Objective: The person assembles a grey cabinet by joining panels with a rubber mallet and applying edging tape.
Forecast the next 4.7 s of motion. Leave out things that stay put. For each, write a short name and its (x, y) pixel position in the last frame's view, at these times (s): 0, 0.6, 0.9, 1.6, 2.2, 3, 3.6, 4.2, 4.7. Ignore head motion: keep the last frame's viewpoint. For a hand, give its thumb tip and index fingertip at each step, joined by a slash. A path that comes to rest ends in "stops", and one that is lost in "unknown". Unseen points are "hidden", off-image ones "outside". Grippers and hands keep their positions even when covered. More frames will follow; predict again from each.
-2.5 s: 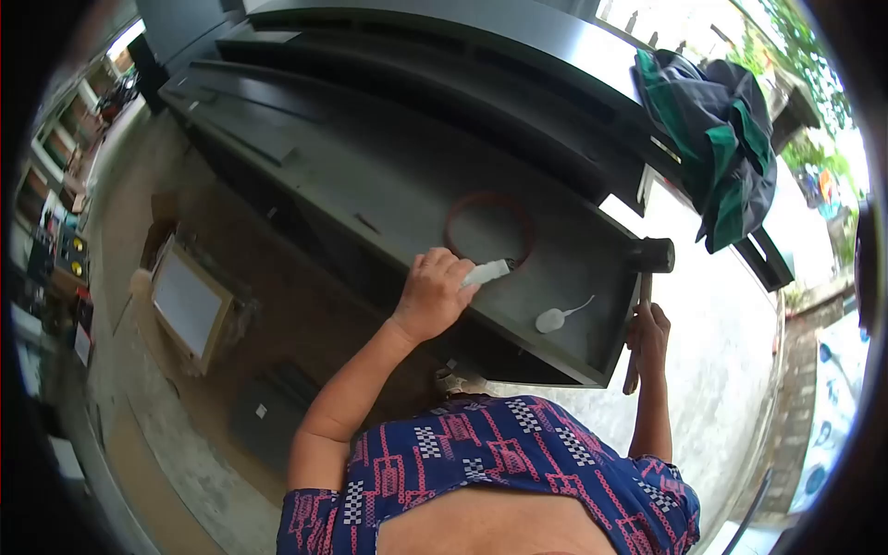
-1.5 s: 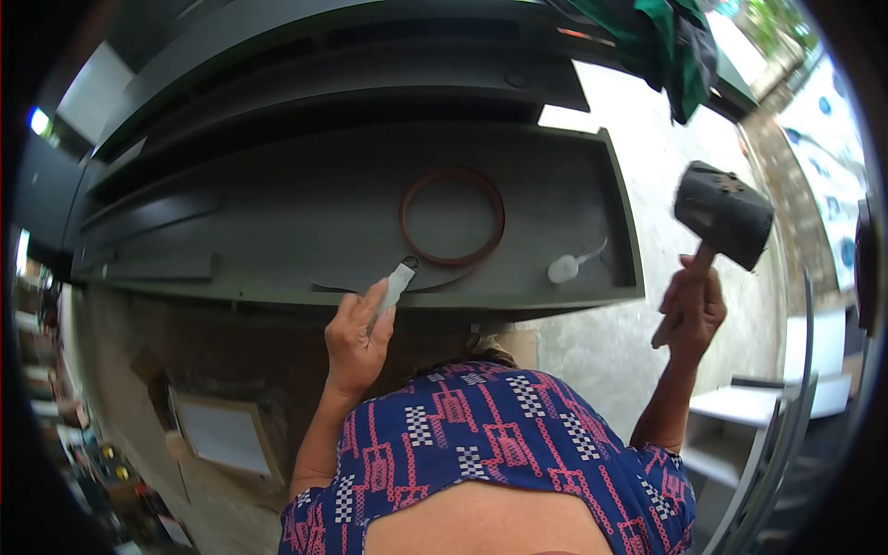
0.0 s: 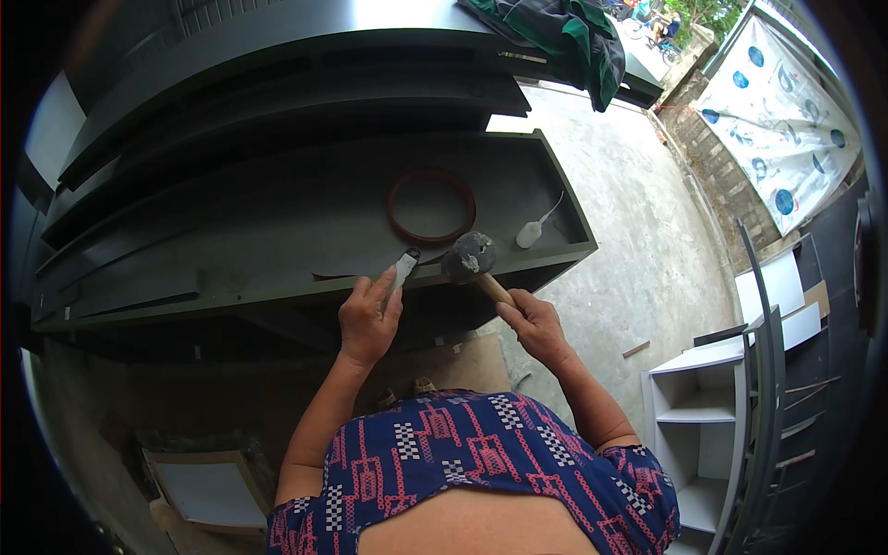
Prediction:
rubber mallet with wooden handle: (481, 275) (464, 254) (416, 257) (336, 284) (333, 281) (331, 281) (222, 280) stops
white utility knife: (401, 273) (248, 287) (241, 293) (243, 296) (243, 297) (155, 304) (170, 291) stops
left hand: (398, 295)/(393, 269) (250, 303)/(237, 285) (244, 310)/(232, 291) (250, 312)/(238, 293) (250, 313)/(237, 293) (159, 314)/(150, 303) (174, 300)/(165, 290) stops
right hand: (501, 306)/(504, 305) (483, 286)/(482, 279) (439, 289)/(440, 279) (352, 315)/(362, 307) (348, 312)/(357, 304) (345, 308)/(353, 312) (238, 298)/(254, 293) (243, 294)/(261, 291) (242, 299)/(261, 294)

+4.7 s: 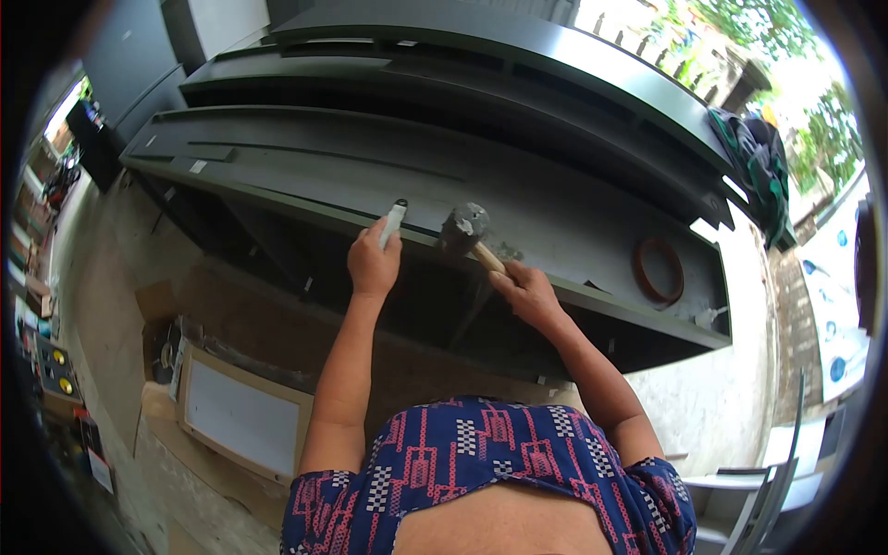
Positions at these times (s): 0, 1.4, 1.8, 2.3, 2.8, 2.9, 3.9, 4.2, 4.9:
rubber mallet with wooden handle: (477, 247) (637, 235) (633, 231) (630, 232) (632, 230) (632, 225) (489, 260) (481, 259) (478, 255)
white utility knife: (393, 222) (373, 225) (373, 226) (377, 227) (381, 224) (365, 216) (365, 217) (357, 216) (314, 202)
left hand: (396, 234)/(385, 218) (372, 238)/(363, 221) (374, 237)/(363, 223) (378, 239)/(367, 222) (382, 236)/(372, 221) (366, 230)/(355, 214) (366, 230)/(355, 215) (357, 230)/(347, 214) (316, 215)/(305, 203)
right hand: (492, 276)/(500, 279) (634, 245)/(631, 245) (632, 243)/(630, 242) (632, 244)/(627, 245) (635, 242)/(631, 242) (632, 239)/(627, 237) (515, 286)/(508, 263) (508, 284)/(500, 261) (503, 284)/(498, 260)

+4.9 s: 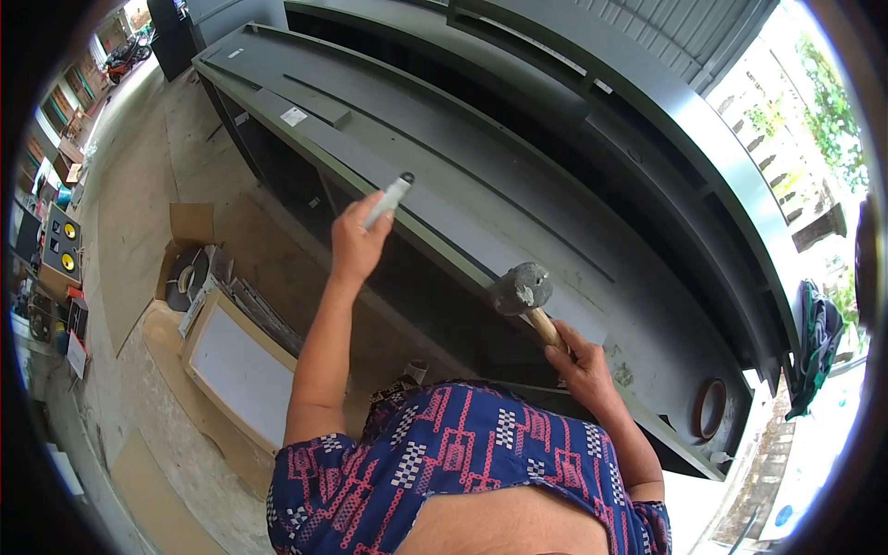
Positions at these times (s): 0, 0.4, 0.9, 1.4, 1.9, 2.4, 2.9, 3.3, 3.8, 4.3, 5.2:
rubber mallet with wooden handle: (536, 315) (563, 330) (478, 217) (463, 211) (467, 215) (609, 243) (690, 318) (694, 324) (692, 323) (683, 323) (646, 324)
white utility knife: (390, 198) (350, 174) (381, 179) (395, 186) (403, 188) (391, 189) (412, 167) (425, 164) (422, 167) (407, 165) (362, 149)
left hand: (387, 213)/(379, 194) (350, 186)/(341, 171) (383, 190)/(374, 175) (398, 197)/(388, 181) (403, 200)/(393, 186) (390, 202)/(381, 188) (408, 179)/(400, 160) (419, 175)/(411, 159) (417, 176)/(408, 156) (401, 176)/(393, 160) (358, 153)/(348, 150)
right hand: (548, 353)/(552, 326) (570, 369)/(572, 342) (499, 259)/(495, 232) (485, 250)/(486, 226) (488, 254)/(488, 229) (612, 280)/(610, 263) (687, 336)/(683, 330) (693, 339)/(691, 333) (693, 335)/(689, 331) (682, 339)/(679, 334) (692, 356)/(706, 355)

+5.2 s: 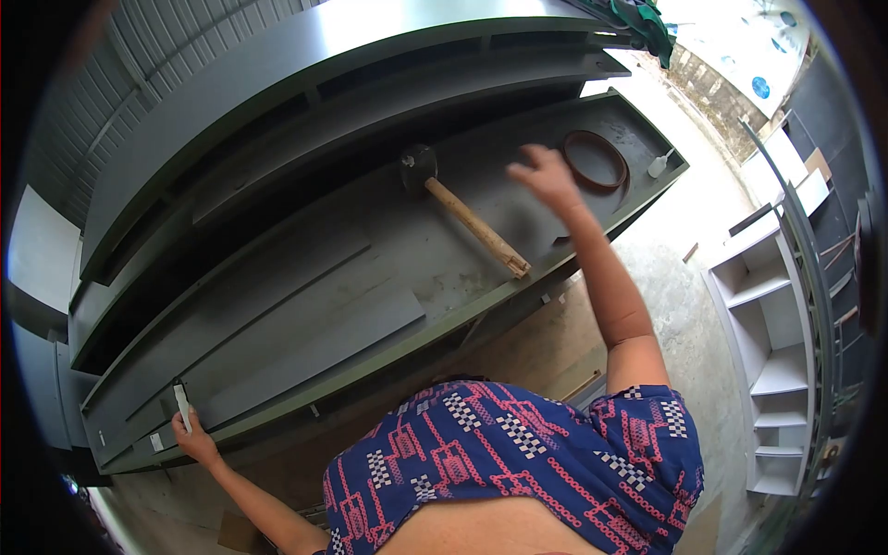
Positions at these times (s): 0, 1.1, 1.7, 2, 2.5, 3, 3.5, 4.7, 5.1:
white utility knife: (183, 405) (190, 410) (175, 455) stops
roll of reddish-brown edging tape: (594, 161) (593, 132) (191, 246) (178, 306) (144, 444) (108, 472) (110, 501) (105, 503) (96, 488)
left hand: (186, 408)/(184, 412) (198, 416)/(189, 414) (243, 358)/(204, 298) (203, 321)/(204, 310) (138, 412)/(146, 402) (108, 428)/(111, 420) (101, 461)/(113, 469) (110, 445)/(111, 463) (111, 428)/(114, 446)
right hand: (510, 169)/(525, 146) (621, 125)/(623, 117) (289, 132)/(274, 111) (221, 213)/(210, 197) (284, 199)/(279, 171) (417, 112)/(401, 95) (466, 131)/(470, 114) (524, 95)/(508, 85) (565, 88)/(583, 90)

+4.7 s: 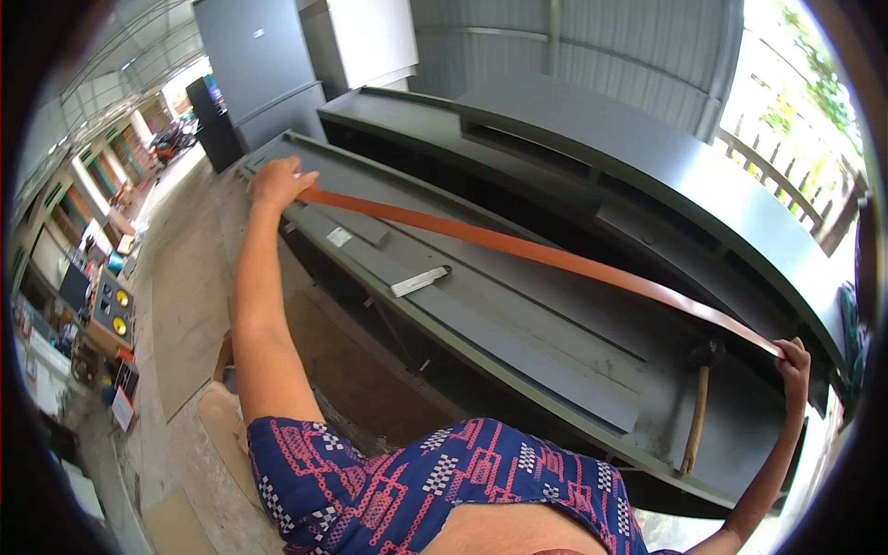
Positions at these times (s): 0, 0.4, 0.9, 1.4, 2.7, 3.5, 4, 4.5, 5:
roll of reddish-brown edging tape: (308, 194) (332, 186) (312, 166) (294, 166) (370, 103) (371, 80) (316, 163) (330, 199) (393, 196)
left hand: (314, 174)/(292, 177) (328, 170)/(309, 177) (265, 145)/(279, 165) (287, 152)/(273, 160) (319, 76)/(317, 95) (322, 37)/(316, 57) (313, 147)/(294, 159) (329, 186)/(314, 192) (387, 183)/(370, 185)
right hand: (778, 362)/(778, 348) (796, 381)/(799, 391) (785, 409)/(791, 418) (821, 394)/(819, 410) (739, 376)/(754, 329) (644, 190)/(651, 183) (741, 248)/(753, 234) (825, 347)/(832, 335) unknown

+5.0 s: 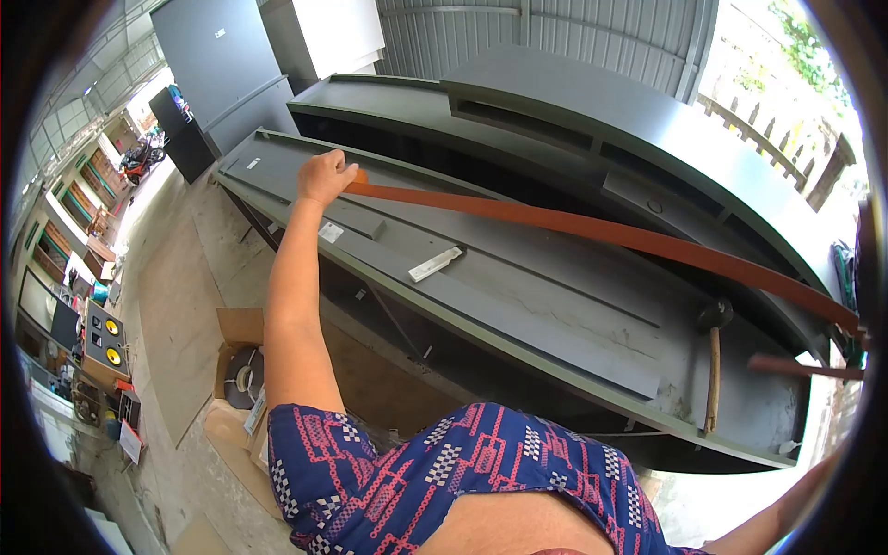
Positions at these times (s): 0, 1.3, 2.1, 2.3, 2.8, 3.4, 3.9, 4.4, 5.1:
roll of reddish-brown edging tape: (358, 180) (345, 190) (332, 173) (332, 173) (328, 178) (351, 189) (284, 228) (257, 299) (291, 325)
left hand: (353, 168)/(335, 172) (344, 179)/(330, 175) (364, 189)/(359, 184) (363, 189)/(359, 184) (362, 187)/(354, 184) (345, 167)/(335, 180) (238, 202)/(253, 217) (222, 275)/(229, 287) (243, 316)/(252, 309)

